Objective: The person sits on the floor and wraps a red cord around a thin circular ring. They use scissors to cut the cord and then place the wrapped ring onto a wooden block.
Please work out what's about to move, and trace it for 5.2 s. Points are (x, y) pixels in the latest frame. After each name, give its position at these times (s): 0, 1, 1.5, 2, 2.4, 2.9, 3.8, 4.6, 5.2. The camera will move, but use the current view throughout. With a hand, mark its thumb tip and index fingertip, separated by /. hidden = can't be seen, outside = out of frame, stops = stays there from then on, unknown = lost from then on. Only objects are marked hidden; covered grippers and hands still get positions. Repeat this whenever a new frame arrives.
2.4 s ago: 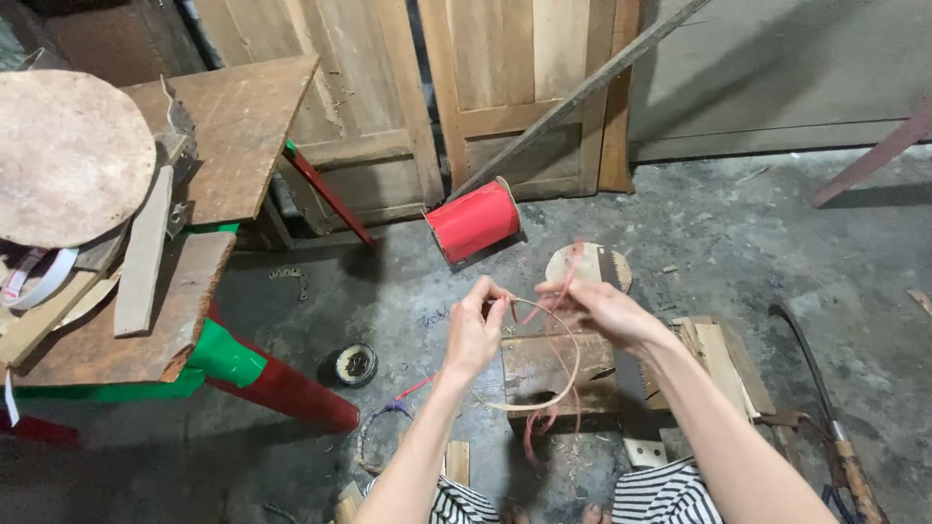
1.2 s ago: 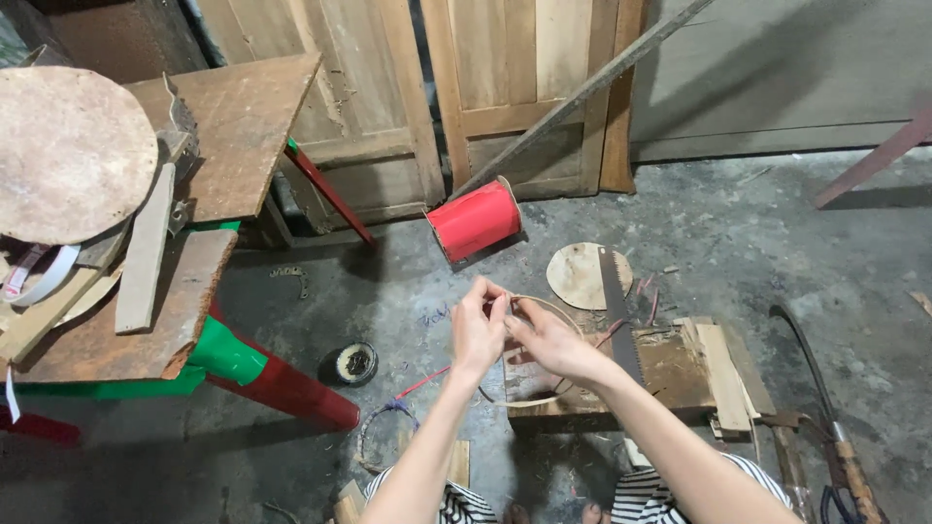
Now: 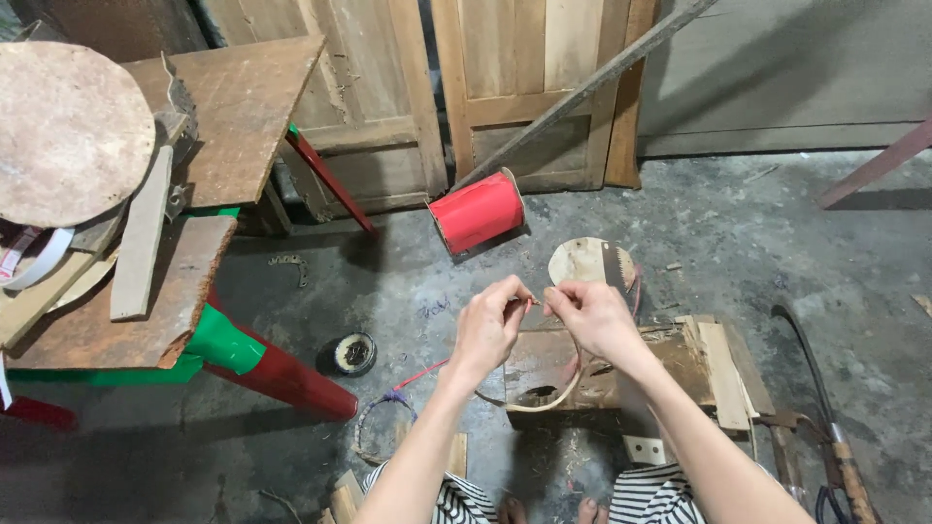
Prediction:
thin bamboo ring: (527, 357) (554, 365) (554, 372) (504, 327) (442, 309) (526, 334) (460, 315) (507, 340) (523, 363)
red cord: (571, 332) (591, 349) (609, 390) (566, 310) (397, 309) (530, 310) (565, 259) (581, 375) (551, 334)
left hand: (523, 304)/(528, 307) (535, 310)/(540, 312) (527, 307)/(527, 310) (463, 275)/(460, 283) (395, 268)/(398, 268) (519, 289)/(522, 289) (439, 272)/(442, 276) (489, 292)/(486, 292) (505, 305)/(506, 306)
right hand: (548, 294)/(550, 316) (545, 298)/(558, 328) (540, 317)/(570, 342) (597, 318)/(623, 335) (708, 290)/(718, 280) (524, 305)/(512, 282) (776, 233)/(811, 257) (726, 223)/(721, 205) (532, 325)/(528, 312)

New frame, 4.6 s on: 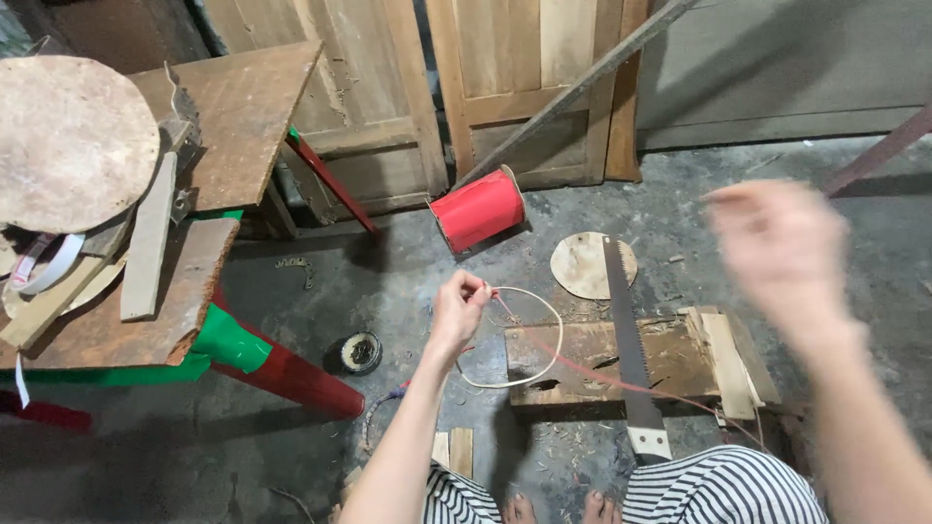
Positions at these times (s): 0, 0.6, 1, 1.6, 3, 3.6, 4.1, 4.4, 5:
thin bamboo ring: (508, 336) (524, 358) (532, 359) (554, 366) (554, 363) (515, 354) (504, 339) (500, 341) (519, 340)
red cord: (582, 370) (551, 330) (558, 335) (462, 380) (560, 279) (556, 275) (557, 269) (557, 268) (547, 267)
left hand: (490, 289)/(486, 290) (505, 302)/(507, 302) (512, 306)/(514, 305) (540, 306)/(536, 308) (550, 307)/(552, 307) (543, 304)/(545, 302) (542, 306)/(543, 304) (535, 309)/(539, 308) (536, 301)/(537, 300)
right hand: (721, 214)/(715, 196) (532, 321)/(527, 308) (531, 313)/(527, 315) (549, 288)/(547, 304) (560, 293)/(549, 300) (553, 287)/(544, 295) (551, 286)/(542, 297) (549, 285)/(540, 292) (546, 288)/(546, 300)

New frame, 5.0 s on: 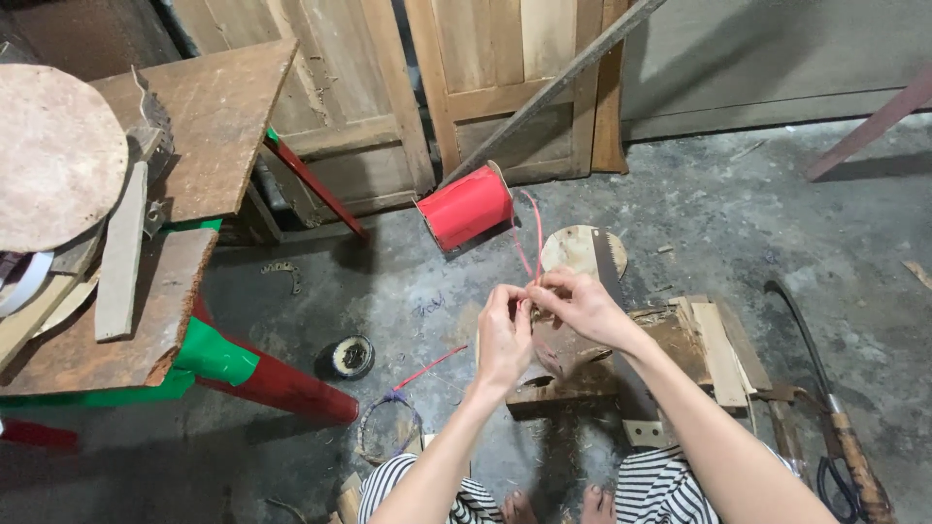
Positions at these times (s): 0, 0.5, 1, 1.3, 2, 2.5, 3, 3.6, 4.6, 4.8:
thin bamboo ring: (510, 341) (520, 333) (515, 334) (514, 335) (518, 330) (523, 332) (521, 330) (519, 330) (534, 339) (534, 339)
red cord: (536, 265) (533, 275) (543, 278) (528, 279) (532, 270) (542, 269) (545, 263) (541, 259) (566, 273) (567, 273)
left hand: (526, 300)/(526, 299) (520, 301)/(523, 300) (523, 310)/(520, 304) (519, 304)/(520, 299) (522, 310)/(522, 303) (523, 308)/(525, 301) (518, 307)/(522, 299) (519, 310)/(522, 306) (530, 320)/(538, 310) (535, 321)/(538, 311)
right hand: (535, 286)/(536, 298) (529, 309)/(529, 308) (524, 310)/(530, 316) (523, 310)/(526, 311) (521, 298)/(522, 294) (527, 294)/(529, 292) (528, 289)/(521, 286) (529, 282)/(524, 290) (542, 307)/(541, 310) (544, 314)/(543, 313)

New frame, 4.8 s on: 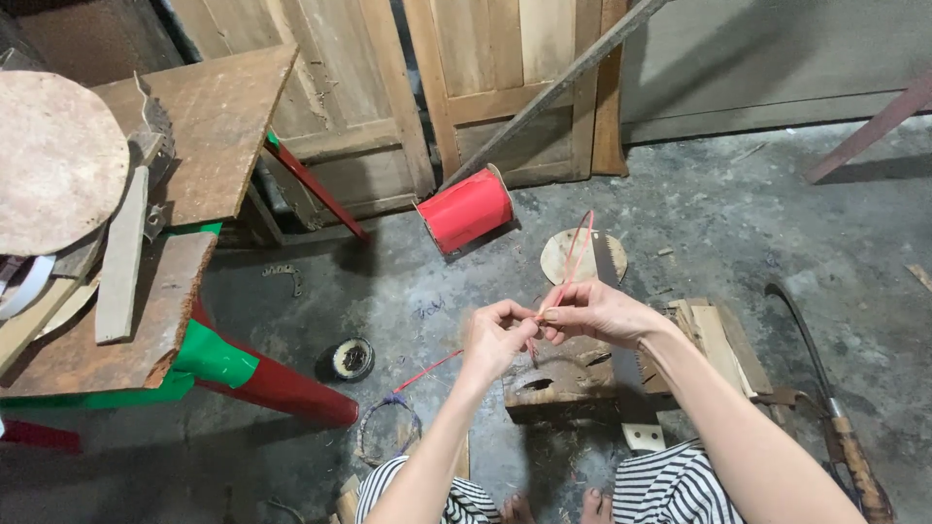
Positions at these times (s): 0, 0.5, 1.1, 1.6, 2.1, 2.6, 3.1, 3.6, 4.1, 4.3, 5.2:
thin bamboo ring: (532, 342) (531, 343) (526, 342) (522, 338) (517, 327) (517, 319) (522, 321) (522, 310) (529, 309) (527, 307) (501, 256)
red cord: (565, 277) (564, 277) (569, 270) (483, 311) (476, 395) (477, 396) (457, 395) (496, 392) (520, 381) (522, 380) (581, 334)
left hand: (533, 324)/(536, 314) (529, 329)/(539, 321) (521, 322)/(530, 319) (520, 318)/(524, 322) (520, 312)/(526, 305) (519, 289)/(525, 301) (524, 289)/(525, 285) (514, 286)/(519, 281) (502, 280)/(505, 278) (497, 284)/(500, 282) (520, 300)/(529, 302)
right hand: (541, 318)/(540, 317) (543, 331)/(544, 328) (537, 329)/(533, 317) (530, 316)/(532, 312) (534, 303)/(529, 302) (533, 295)/(525, 294) (540, 293)/(530, 293) (528, 291)/(526, 284) (536, 299)/(539, 301) (540, 297)/(545, 303) (561, 262)/(558, 271)

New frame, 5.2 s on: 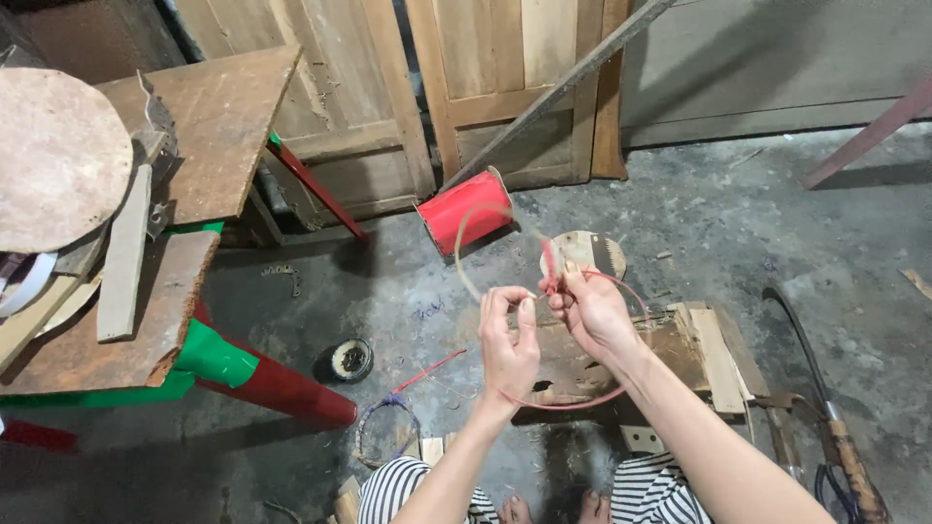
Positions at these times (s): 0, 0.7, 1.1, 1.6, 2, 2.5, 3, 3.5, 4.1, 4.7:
thin bamboo ring: (504, 256) (490, 302) (578, 344) (575, 355) (544, 297) (515, 289) (510, 300) (531, 311) (524, 298) (514, 295)
red cord: (582, 335) (580, 329) (579, 328) (586, 319) (585, 319) (575, 318) (553, 355) (508, 348) (532, 275) (536, 276)
left hand: (522, 300)/(532, 302) (535, 322)/(531, 333) (545, 313)/(541, 333) (551, 319)/(550, 344) (534, 311)/(541, 323) (508, 292)/(514, 297) (478, 287)/(489, 299) (493, 289)/(500, 301) (490, 286)/(500, 298) (526, 306)/(526, 308)
right hand: (563, 263)/(559, 272) (548, 272)/(551, 283) (550, 261)/(555, 275) (552, 272)/(555, 283) (557, 256)/(564, 265) (553, 261)/(555, 270) (525, 290)/(525, 298) (515, 318)/(501, 307) (518, 306)/(527, 319) (542, 305)/(548, 319)

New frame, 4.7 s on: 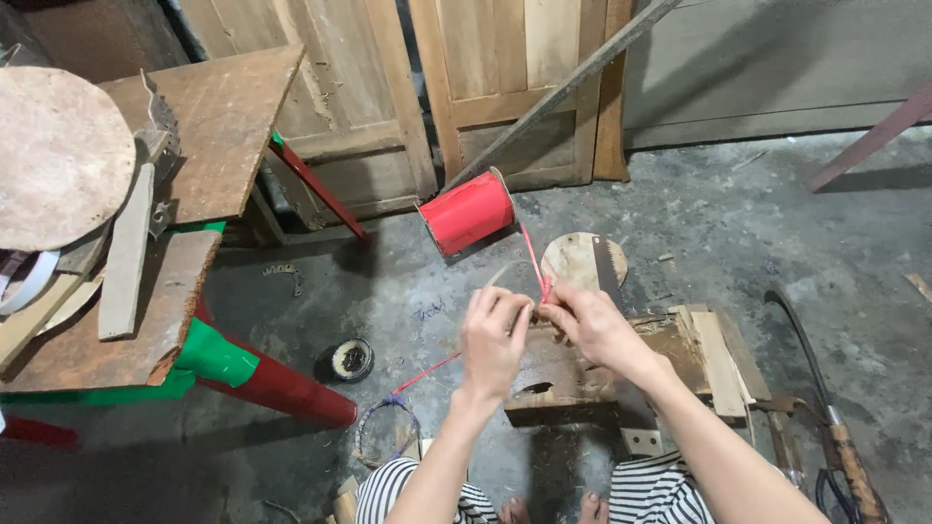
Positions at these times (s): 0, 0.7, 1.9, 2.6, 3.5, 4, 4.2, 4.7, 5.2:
thin bamboo ring: (517, 295) (524, 321) (520, 320) (531, 332) (542, 340) (549, 334) (553, 330) (539, 322) (537, 332)
red cord: (539, 277) (524, 300) (520, 291) (513, 301) (521, 301) (537, 306) (538, 304) (527, 302) (522, 297)
left hand: (529, 306)/(529, 308) (522, 304)/(525, 306) (510, 297)/(505, 304) (528, 310)/(527, 306) (525, 317)/(522, 315) (535, 310)/(535, 311) (535, 307)/(534, 311) (536, 308)/(534, 308) (521, 305)/(519, 306)
right hand: (545, 306)/(550, 319) (531, 308)/(532, 306) (519, 303)/(514, 292) (531, 306)/(525, 296) (531, 305)/(526, 300) (544, 286)/(531, 286) (546, 289)/(532, 289) (547, 286)/(535, 286) (536, 283)/(528, 283)

